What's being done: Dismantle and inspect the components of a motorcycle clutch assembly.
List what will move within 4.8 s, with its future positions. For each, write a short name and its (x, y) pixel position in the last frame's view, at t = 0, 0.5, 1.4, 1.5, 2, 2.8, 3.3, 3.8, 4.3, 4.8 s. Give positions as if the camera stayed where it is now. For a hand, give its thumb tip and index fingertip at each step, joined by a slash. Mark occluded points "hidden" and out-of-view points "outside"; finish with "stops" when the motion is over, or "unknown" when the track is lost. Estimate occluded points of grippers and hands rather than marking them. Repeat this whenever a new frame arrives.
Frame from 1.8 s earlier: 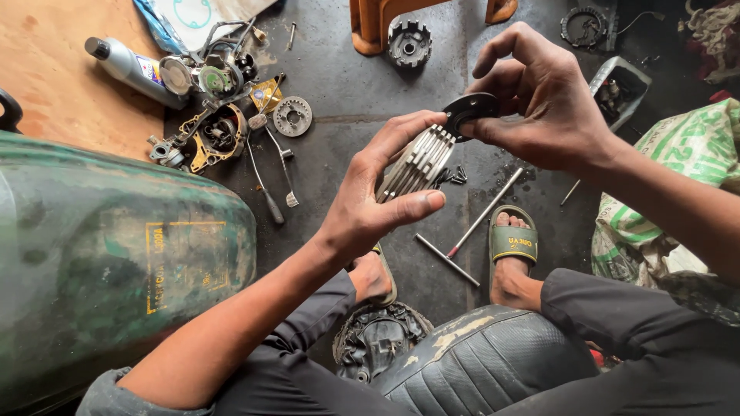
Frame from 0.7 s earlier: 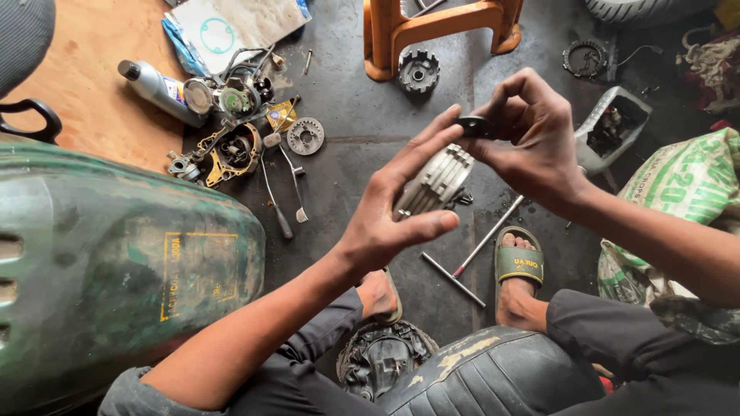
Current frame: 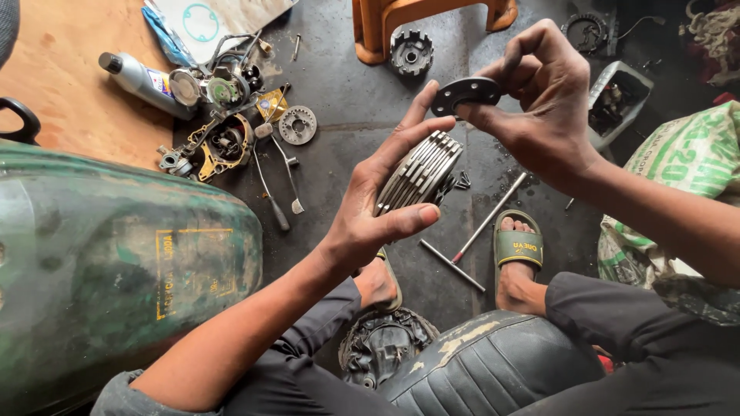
clutch plate stack with springs: (421, 174) (421, 178) (435, 192) (433, 189) (423, 180) (410, 172) (404, 170) (400, 167) (400, 168) (398, 155)
round lifter plate with holes: (466, 97) (470, 89) (471, 87) (474, 88) (475, 92) (470, 97) (463, 102) (458, 106) (481, 137) hidden
small bearing with center pin: (465, 106) (470, 98) (472, 94) (475, 95) (470, 105) (467, 110) (467, 107) (461, 113) hidden hidden
left hand: (428, 216)/(444, 129) (425, 220)/(443, 136) (442, 233)/(460, 153) (440, 228)/(458, 151) (430, 216)/(445, 140) (418, 209)/(432, 128) (411, 207)/(424, 127) (418, 201)/(418, 112) (408, 199)/(418, 120) (420, 191)/(413, 118)
right hand: (465, 102)/(509, 74) (472, 94)/(514, 63) (474, 96)/(520, 58) (475, 99)/(519, 52) (467, 107)/(508, 71) (470, 104)/(509, 76) (464, 119)/(469, 76) (458, 115)/(458, 79) (483, 145)/(478, 101) (502, 197)/(499, 181)

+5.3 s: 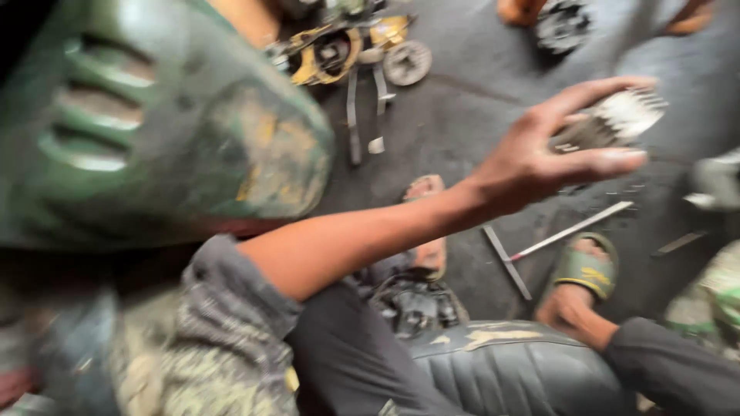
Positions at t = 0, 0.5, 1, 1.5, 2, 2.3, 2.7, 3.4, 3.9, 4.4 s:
clutch plate stack with springs: (613, 121) (630, 122) (583, 113) (563, 113) (557, 162) (563, 200) (565, 189) (673, 163) (668, 169) (678, 173)
round lifter plate with holes: hidden hidden hidden (680, 124) (634, 110) (613, 149) (626, 146) (661, 205) (652, 222) (660, 226)
small bearing with center pin: hidden hidden hidden hidden hidden (614, 151) (626, 148) (669, 215) (654, 229) (662, 233)
left hand: (627, 169)/(641, 97) (642, 172)/(658, 93) (601, 150)/(612, 82) (559, 92)/(588, 60) (575, 106)/(585, 107) (604, 135)/(620, 139) (609, 143)/(615, 149) (660, 232)/(655, 211) (668, 245)/(656, 216) (674, 247)/(663, 227)
right hand: (567, 296)/(572, 282) (600, 280)/(605, 264) (683, 131)/(689, 113) (670, 151)/(674, 136) (625, 114)/(655, 102) (644, 158)/(648, 165) (634, 184)/(667, 153) (641, 230)/(706, 200) (628, 250)/(670, 206) (643, 268)/(687, 215)

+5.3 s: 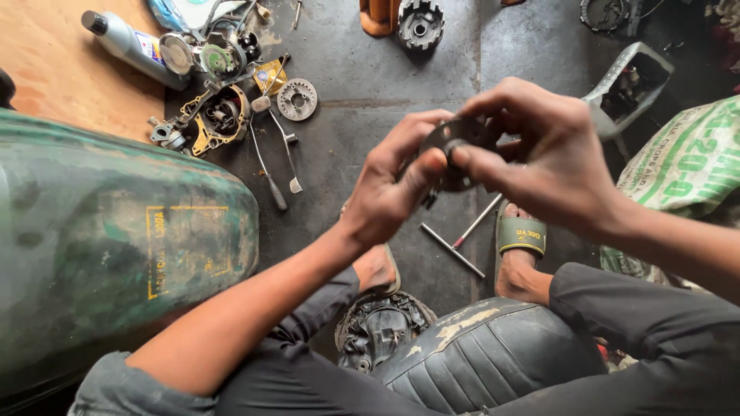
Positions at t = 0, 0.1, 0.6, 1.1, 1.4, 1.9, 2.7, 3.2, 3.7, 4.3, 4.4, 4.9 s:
clutch plate stack with springs: (430, 185) (429, 173) (435, 104) (427, 114) (422, 120) (418, 122) (401, 126) (400, 125) (395, 125) (395, 135) (397, 136) (409, 125)
round lifter plate with holes: (458, 151) (462, 131) (463, 41) (453, 47) (447, 54) (429, 53) (410, 60) (409, 59) (404, 60) (403, 73) (405, 76) (431, 70)
small bearing with center pin: (457, 153) (459, 132) (460, 39) (452, 46) (446, 56) (451, 60) (459, 66) (465, 66) (487, 51) (507, 79) (507, 88) (489, 69)
dark metal collar ring: hidden hidden hidden hidden hidden (467, 42) (453, 67) (459, 66) (475, 50) (480, 84) (479, 90) (478, 67)
left hand: (445, 164)/(456, 148) (442, 133)/(454, 113) (440, 31)/(459, 47) (437, 48)/(454, 49) (433, 56)/(447, 61) (414, 57)/(436, 64) (391, 63)/(416, 72) (391, 62)/(416, 73) (385, 62)/(410, 72) (385, 74)/(408, 84) (388, 76)/(411, 86) (416, 65)/(431, 80)
right hand: (463, 153)/(465, 118) (462, 133)/(461, 103) (463, 36)/(465, 13) (475, 30)/(463, 21) (465, 68)/(455, 30) (464, 49)/(457, 39) (463, 68)/(452, 57) (472, 67)/(461, 52) (486, 51)/(470, 24) (504, 71)/(482, 73) (500, 81)/(486, 80) (484, 63)/(481, 52)

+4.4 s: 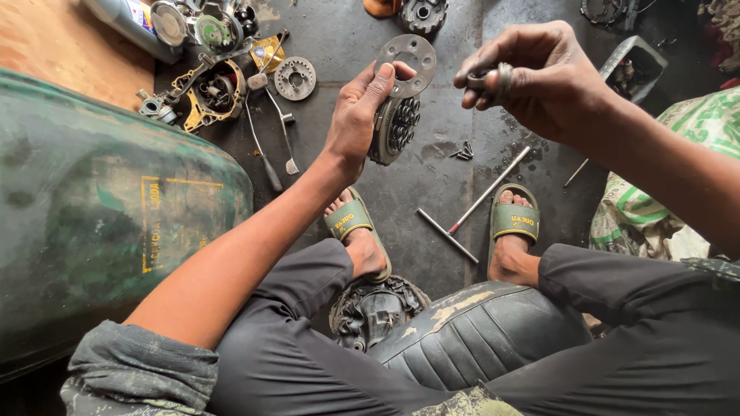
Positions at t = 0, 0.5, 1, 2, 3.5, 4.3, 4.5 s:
clutch plate stack with springs: (395, 126) (409, 117) (414, 163) (418, 167) (421, 155) stops
round lifter plate with holes: (406, 66) (431, 62) (412, 138) (426, 149) (444, 139) stops
small bearing with center pin: (505, 81) (488, 63) (487, 94) (478, 123) (446, 88) stops
dark metal collar ring: (479, 82) (477, 61) hidden hidden (470, 123) (475, 110) (484, 116)
left hand: (389, 66)/(410, 77) (416, 58)/(430, 73) (409, 137)/(414, 137) (422, 140)/(422, 140) (448, 95)/(459, 79) (445, 87)/(458, 75) (450, 85)/(463, 77)
right hand: (499, 74)/(485, 73) (483, 57)/(480, 46) (485, 92)/(476, 85) (473, 122)/(466, 117) (479, 129)/(466, 127) (483, 115)/(477, 114) (475, 101)/(472, 99)

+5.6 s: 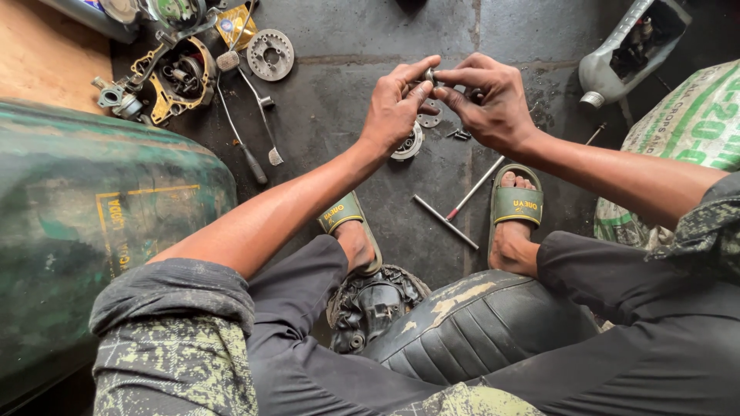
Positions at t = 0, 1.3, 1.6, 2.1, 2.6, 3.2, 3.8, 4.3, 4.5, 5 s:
small bearing with center pin: (430, 79) (440, 87) (442, 85) (440, 73) (437, 77) (439, 76) (443, 70) (437, 60) (405, 53) (408, 67)
dark metal collar ring: (474, 94) hidden hidden (483, 79) (479, 88) (483, 82) (488, 75) (477, 55) (481, 50) (453, 46)
left hand: (431, 82)/(441, 56) (433, 95)/(446, 67) (437, 91)/(449, 67) (437, 77)/(450, 65) (434, 80)/(447, 66) (437, 82)/(447, 62) (441, 78)/(448, 53) (434, 65)/(449, 43) (435, 61)/(429, 40) (455, 63)/(451, 32)
right hand: (438, 94)/(435, 78) (445, 86)/(446, 82) (447, 86)/(452, 81) (449, 82)/(450, 76) (448, 87)/(447, 81) (450, 83)/(450, 80) (457, 78)/(453, 69) (481, 25)/(475, 27) (496, 7)/(461, 6) (486, 13)/(446, 15)

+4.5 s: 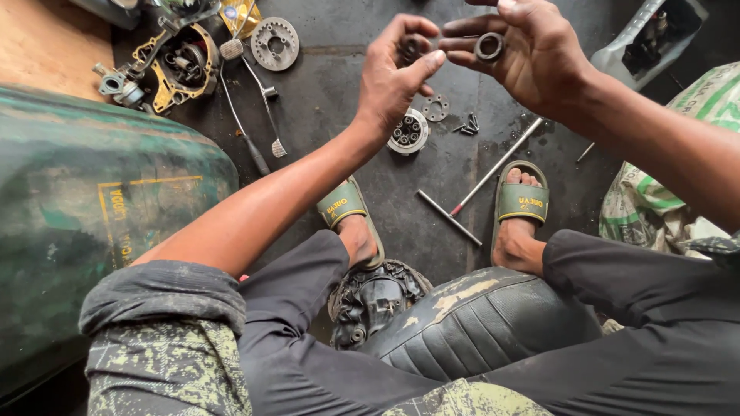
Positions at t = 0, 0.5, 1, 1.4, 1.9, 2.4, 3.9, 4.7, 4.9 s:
small bearing with center pin: (412, 47) (415, 62) (400, 59) hidden hidden hidden hidden (419, 80) (422, 82)
dark metal collar ring: (489, 46) (461, 41) (450, 53) (450, 57) (448, 56) (454, 56) (450, 36) (421, 37) (428, 48)
left hand: (442, 56)/(436, 35) (462, 59)/(460, 27) (446, 40)/(450, 46) (439, 37)/(440, 49) (432, 36)/(441, 47) (442, 43)/(451, 43) (441, 38)/(443, 53) (408, 34)/(425, 40) (411, 42)/(428, 54)
right hand: (506, 2)/(470, 0) (497, 8)/(455, 10) (470, 57)/(455, 33) (466, 67)/(453, 41) (464, 70)/(457, 42) (469, 67)/(462, 37) (478, 39)/(470, 63) (434, 92)/(442, 72) (421, 99)/(428, 68)

